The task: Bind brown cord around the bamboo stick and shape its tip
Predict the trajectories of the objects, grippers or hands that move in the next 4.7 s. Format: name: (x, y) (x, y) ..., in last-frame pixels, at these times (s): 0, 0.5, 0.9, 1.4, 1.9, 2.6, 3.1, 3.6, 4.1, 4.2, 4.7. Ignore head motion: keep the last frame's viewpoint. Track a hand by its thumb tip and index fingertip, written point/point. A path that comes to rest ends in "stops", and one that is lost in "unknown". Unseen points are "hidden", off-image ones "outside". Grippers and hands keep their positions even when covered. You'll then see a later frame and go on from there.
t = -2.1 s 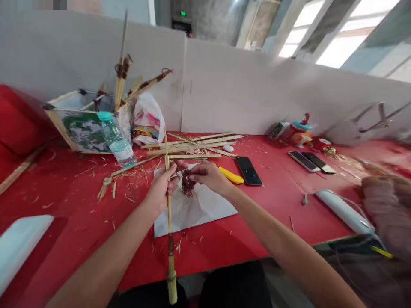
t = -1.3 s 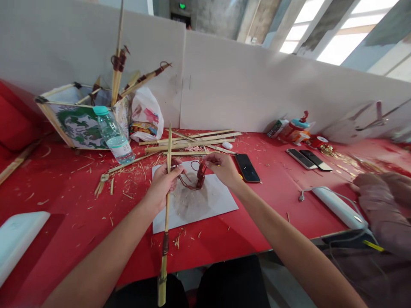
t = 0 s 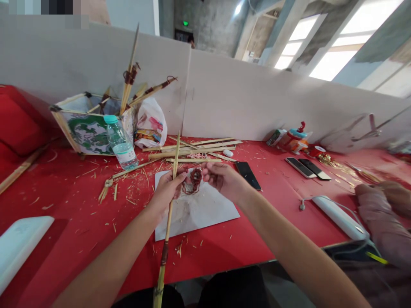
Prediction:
pointed bamboo stick with brown binding: (170, 212) (168, 210) (171, 213) (179, 211) (183, 210) (182, 208) (181, 206) (182, 206) (188, 204) stops
brown cord bundle: (195, 179) (195, 177) (194, 179) (193, 179) (198, 172) (199, 171) stops
left hand: (189, 174)/(186, 174) (178, 170)/(173, 171) (177, 168)/(179, 167) (185, 174)/(187, 170) (188, 181)/(191, 176) (184, 173)/(190, 175) (188, 175)/(188, 176) (191, 177)/(187, 176) (193, 176)/(193, 182) stops
right hand: (206, 163)/(205, 164) (278, 60)/(280, 72) (236, 107)/(233, 115) (194, 168)/(193, 169) (194, 183)/(184, 183) (193, 184)/(192, 182) (191, 184)/(190, 183) (191, 181)/(188, 182) (195, 177)/(194, 180) stops

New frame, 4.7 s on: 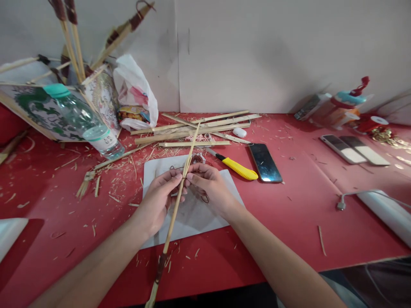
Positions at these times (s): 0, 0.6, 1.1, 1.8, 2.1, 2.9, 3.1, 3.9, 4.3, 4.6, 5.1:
pointed bamboo stick with brown binding: (175, 212) (171, 212) (166, 214) stops
left hand: (186, 174)/(184, 174) (182, 172)/(178, 172) (184, 172)/(178, 172) (184, 174)/(183, 174) (188, 176)/(184, 175) (181, 170)/(178, 175) (182, 171)/(178, 174) (175, 171)/(175, 178) (180, 178)/(176, 177) (183, 178)/(181, 184) (182, 179)/(184, 187)
right hand: (186, 173)/(187, 172) (184, 181)/(183, 177) (187, 182)/(178, 179) (189, 178)/(185, 179) (187, 180)/(184, 182) (182, 183)/(181, 186) (180, 182)/(184, 183) (177, 180)/(179, 182) (177, 179)/(180, 181) (179, 177)/(181, 181) (180, 177)/(182, 181)

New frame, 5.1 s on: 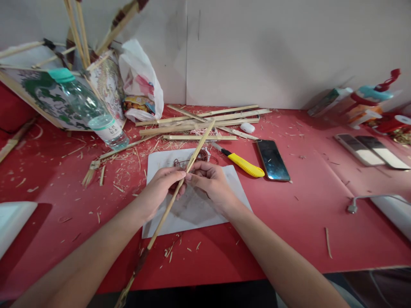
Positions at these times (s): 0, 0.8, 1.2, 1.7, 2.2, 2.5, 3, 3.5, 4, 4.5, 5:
left hand: (187, 172)/(188, 180) (190, 172)/(189, 183) (188, 171)/(189, 184) (189, 168)/(188, 177) (195, 178)/(190, 175) (194, 176)/(191, 178) (188, 168)/(186, 180) (185, 167)/(187, 175) (182, 171)/(187, 176) (187, 177)/(192, 183) (189, 169)/(192, 180)
right hand: (185, 170)/(186, 174) (189, 172)/(188, 174) (189, 173)/(188, 172) (190, 170)/(191, 172) (191, 168)/(193, 172) (191, 168)/(194, 173) (192, 168)/(192, 169) (193, 169)/(190, 164) (192, 170)/(186, 167) (194, 173)/(189, 172) (194, 168)/(195, 174)

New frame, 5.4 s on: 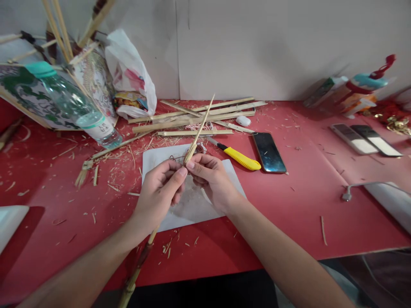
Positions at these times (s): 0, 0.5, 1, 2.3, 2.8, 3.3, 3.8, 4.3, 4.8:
right hand: (186, 162)/(190, 167) (188, 163)/(187, 168) (186, 162)/(189, 167) (185, 161)/(188, 166) (186, 161)/(190, 166) (190, 157)/(199, 159) (183, 163)/(180, 164) (186, 162)/(187, 168) (188, 160)/(189, 166)

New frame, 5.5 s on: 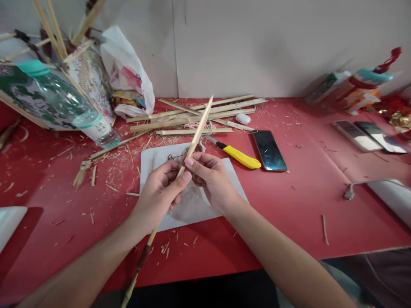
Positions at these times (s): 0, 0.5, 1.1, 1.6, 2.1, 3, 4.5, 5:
left hand: (190, 169)/(186, 175) (183, 165)/(186, 180) (180, 164)/(184, 177) (178, 164)/(181, 175) (179, 164)/(180, 171) (184, 168)/(174, 178) (182, 164)/(175, 174) (180, 163)/(178, 176)

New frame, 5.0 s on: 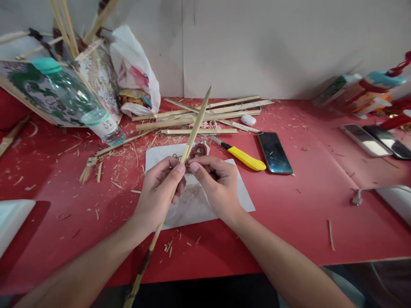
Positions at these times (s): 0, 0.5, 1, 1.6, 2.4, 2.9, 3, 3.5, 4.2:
left hand: (187, 163)/(184, 176) (190, 167)/(185, 179) (189, 169)/(186, 179) (191, 170)/(188, 180) (182, 169)/(185, 171) (187, 165)/(181, 169) stops
right hand: (190, 163)/(188, 165) (190, 164)/(193, 171) (193, 164)/(193, 171) (195, 163)/(194, 167) (188, 162)/(189, 168) (188, 160)/(186, 166) (187, 160)/(184, 167) stops

